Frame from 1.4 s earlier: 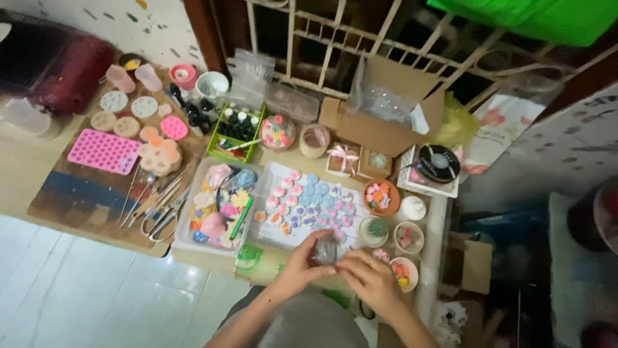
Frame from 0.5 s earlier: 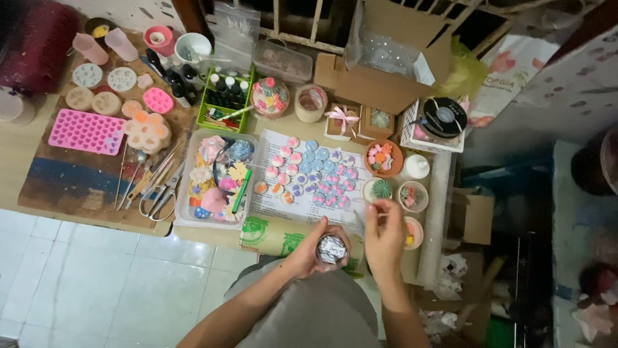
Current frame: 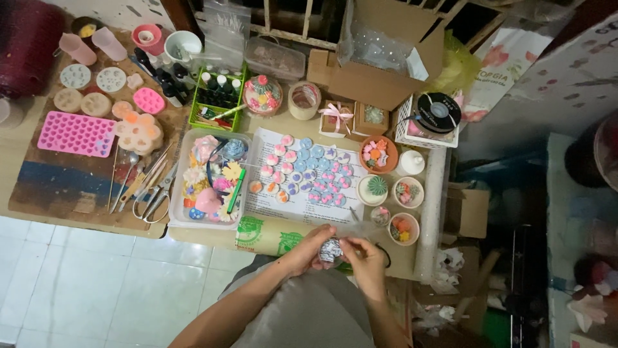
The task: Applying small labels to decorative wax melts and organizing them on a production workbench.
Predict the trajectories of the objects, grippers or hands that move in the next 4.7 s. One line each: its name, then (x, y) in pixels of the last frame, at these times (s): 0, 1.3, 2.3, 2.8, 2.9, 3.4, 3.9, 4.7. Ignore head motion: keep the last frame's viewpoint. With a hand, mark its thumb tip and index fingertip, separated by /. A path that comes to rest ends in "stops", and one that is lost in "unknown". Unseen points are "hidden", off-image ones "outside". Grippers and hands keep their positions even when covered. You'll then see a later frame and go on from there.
small clear round label container: (330, 250) (337, 210) stops
roll of wrap with green print: (288, 239) (292, 253) outside outside outside outside outside outside
small white label: hidden hidden hidden hidden hidden (339, 211) (321, 205) (289, 210)
left hand: (333, 226)/(338, 237) (247, 237)/(233, 225) outside unknown
right hand: (343, 244)/(344, 240) (361, 239)/(353, 244) (321, 248)/(323, 245) (337, 211)/(342, 208) (333, 212)/(341, 208) (337, 210)/(341, 209) (329, 207)/(328, 205) (301, 221)/(302, 217)

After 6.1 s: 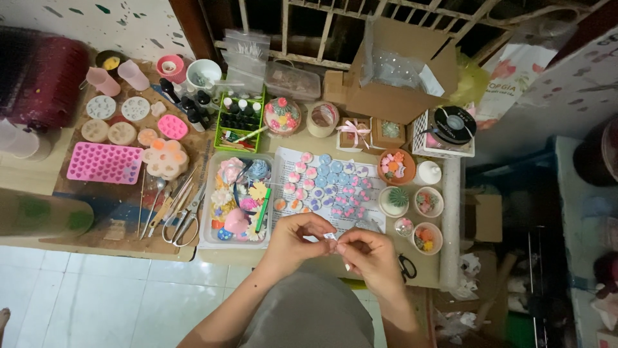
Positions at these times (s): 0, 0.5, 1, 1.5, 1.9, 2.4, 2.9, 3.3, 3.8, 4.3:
small white label: (330, 237) (330, 238) hidden hidden hidden (333, 249) (368, 262) (369, 262) (371, 252) (371, 250)
left hand: (330, 246)/(331, 233) (329, 245)/(331, 234) (320, 271)/(325, 266) (295, 225)/(303, 233) (309, 244)/(312, 245) (309, 237)/(307, 232) (287, 205)/(283, 196) (286, 213)/(287, 200) (378, 274)/(373, 218) unknown
right hand: (340, 247)/(338, 246) (341, 248)/(339, 245) (332, 265)/(330, 268) (346, 240)/(348, 237) (319, 250)/(318, 245) (332, 249)/(335, 247) (359, 259)/(363, 256) (361, 259)/(364, 257) (362, 249)/(367, 246) (363, 249)/(368, 246)

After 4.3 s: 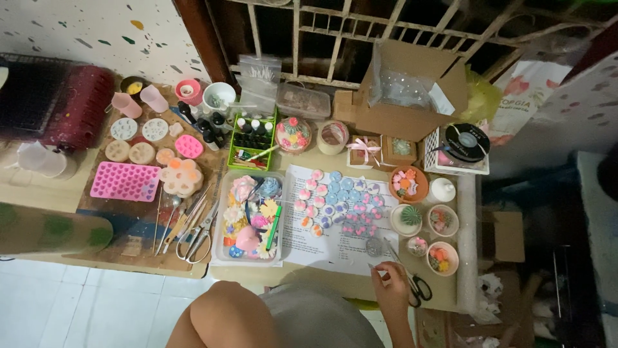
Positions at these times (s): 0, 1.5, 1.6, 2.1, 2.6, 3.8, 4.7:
small white label: (380, 273) (398, 261) (395, 271) (405, 281) (411, 289) (434, 316) (405, 262)
round pink and blue wax melt: (349, 229) (349, 229) (349, 229) (349, 229) (349, 229) (349, 229) (381, 245)
right hand: (372, 271)/(378, 268) (402, 268)/(402, 266) (399, 280)/(399, 277) (403, 290)/(410, 289) (408, 296)/(417, 294) (432, 322)/(442, 323) (414, 266)/(408, 262)

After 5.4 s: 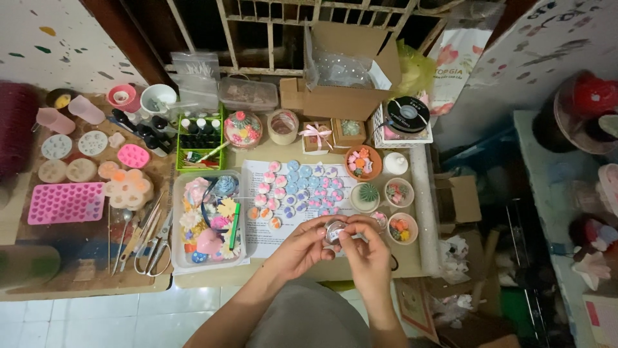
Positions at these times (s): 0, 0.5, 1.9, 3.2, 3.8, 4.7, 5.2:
round pink and blue wax melt: (335, 232) (333, 234) (302, 221) stops
left hand: (323, 227)/(342, 220) (323, 230)/(339, 222) (303, 231)/(304, 217) (269, 237)/(270, 231) (293, 235)/(296, 232) (314, 235)/(316, 234) (314, 238)/(316, 237)
right hand: (343, 235)/(344, 231) (333, 238)/(342, 225) (345, 239)/(346, 239) (345, 229)/(348, 225) (351, 229)/(351, 227) (328, 241)/(325, 240) (324, 244)/(321, 242)

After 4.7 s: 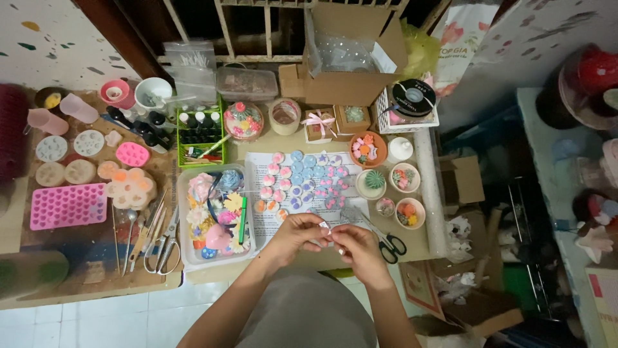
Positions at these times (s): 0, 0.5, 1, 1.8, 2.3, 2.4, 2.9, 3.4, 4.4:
small white label: (324, 226) (325, 228) (325, 230) (326, 239) (307, 238) (311, 237) (323, 249) (336, 238) (365, 216)
round pink and blue wax melt: (311, 213) (311, 213) (311, 213) (311, 213) (311, 213) (311, 213) (311, 213) (320, 208) (343, 196)
left hand: (323, 229)/(325, 227) (324, 232)/(325, 231) (326, 233)/(326, 232) (326, 248)/(334, 233) (314, 244)/(318, 240) (307, 235)/(311, 233) (321, 244)/(321, 241) (327, 217)/(325, 209) (332, 195)/(338, 193)
right hand: (338, 234)/(335, 233) (334, 238)/(331, 236) (333, 238)/(330, 236) (335, 245)/(331, 246) (327, 242)/(330, 249) (331, 239)/(331, 246) (327, 247)/(328, 241) (348, 251)/(352, 249) (372, 222)/(373, 218)

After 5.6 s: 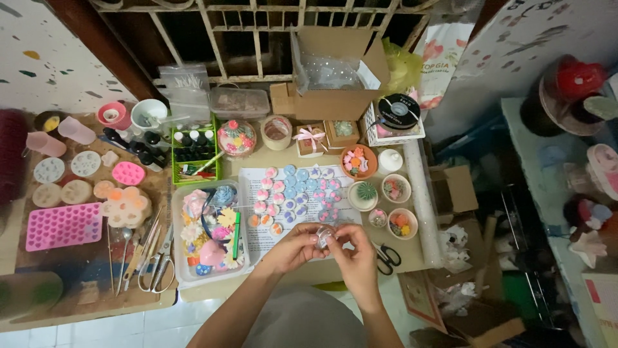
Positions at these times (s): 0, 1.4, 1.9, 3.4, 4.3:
round pink and blue wax melt: (324, 237) hidden (307, 222) hidden hidden
left hand: (317, 236)/(330, 231) (312, 216)/(313, 204) (300, 237)/(300, 225) (319, 236)/(322, 233) (324, 239)/(324, 239)
right hand: (329, 240)/(334, 237) (371, 290)/(371, 290) (339, 229)/(341, 226) (333, 238)/(329, 239) (333, 244)/(329, 242)

